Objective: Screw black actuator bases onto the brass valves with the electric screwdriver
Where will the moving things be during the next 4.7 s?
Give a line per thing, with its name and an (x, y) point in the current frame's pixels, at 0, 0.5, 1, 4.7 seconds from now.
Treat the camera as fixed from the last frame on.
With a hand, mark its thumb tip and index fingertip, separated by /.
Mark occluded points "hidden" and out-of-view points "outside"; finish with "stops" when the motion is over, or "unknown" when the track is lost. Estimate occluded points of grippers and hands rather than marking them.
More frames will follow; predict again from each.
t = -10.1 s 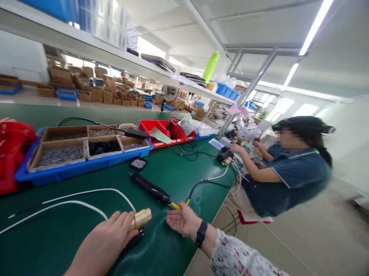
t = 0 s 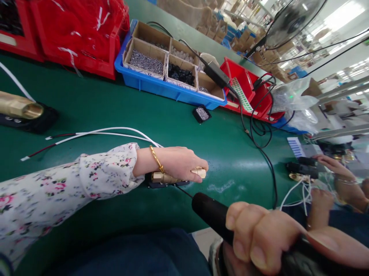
brass valve with black actuator base and white cable: (196, 174) (197, 176) (198, 177) (191, 137)
black electric screwdriver: (242, 228) (237, 224) (225, 211) hidden
left hand: (200, 182)/(201, 176) (201, 181)/(203, 176) (201, 183)/(203, 176) (171, 188)/(167, 175)

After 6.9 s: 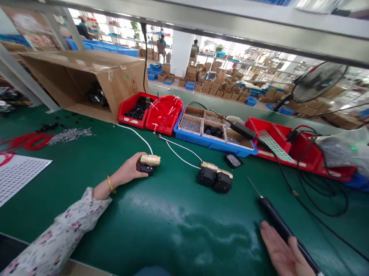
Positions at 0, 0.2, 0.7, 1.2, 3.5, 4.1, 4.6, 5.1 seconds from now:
brass valve with black actuator base and white cable: (149, 163) (161, 175) (164, 175) (164, 175) (165, 184) stops
left hand: (150, 174)/(150, 155) (159, 186)/(158, 168) (165, 202)/(169, 206) (145, 169)/(147, 173) (155, 196)/(160, 174) (159, 196)/(161, 170) (152, 217)/(162, 226) (152, 218)/(163, 228)
right hand: (292, 230)/(273, 225) (225, 214)/(225, 212) (174, 204)/(170, 204) (177, 165)/(178, 164) (173, 180)/(169, 179) (174, 179)/(167, 176) (184, 228)/(180, 235) (183, 229)/(179, 235)

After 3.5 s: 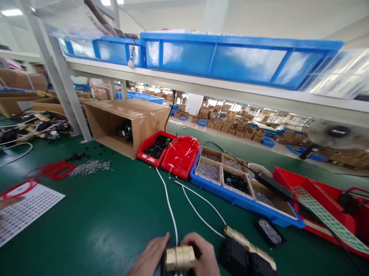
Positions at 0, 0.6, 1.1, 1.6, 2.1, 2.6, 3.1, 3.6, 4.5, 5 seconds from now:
left hand: outside/(173, 239) outside/(175, 234) outside outside outside outside outside outside (160, 275)/outside outside/(164, 244)
right hand: (189, 254)/(183, 250) (191, 253)/(182, 245) outside outside outside outside outside outside outside/(190, 274) (222, 267)/(220, 270)

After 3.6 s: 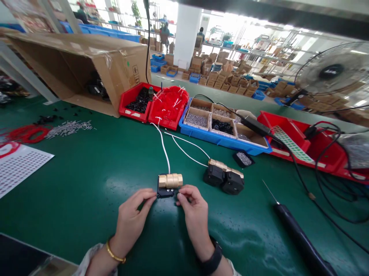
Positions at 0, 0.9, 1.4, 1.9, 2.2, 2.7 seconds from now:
brass valve with black actuator base and white cable: (169, 184) (168, 183) (166, 185) (168, 185) (174, 178) (185, 175)
left hand: (155, 196)/(157, 198) (155, 194)/(156, 198) (159, 197)/(158, 177) (159, 197)/(165, 173) (165, 190)/(174, 169) (182, 189)/(187, 165)
right hand: (179, 192)/(179, 193) (181, 196)/(179, 190) (203, 182)/(201, 183) (202, 117)/(203, 113) (214, 171)/(211, 172) (191, 184)/(199, 166)

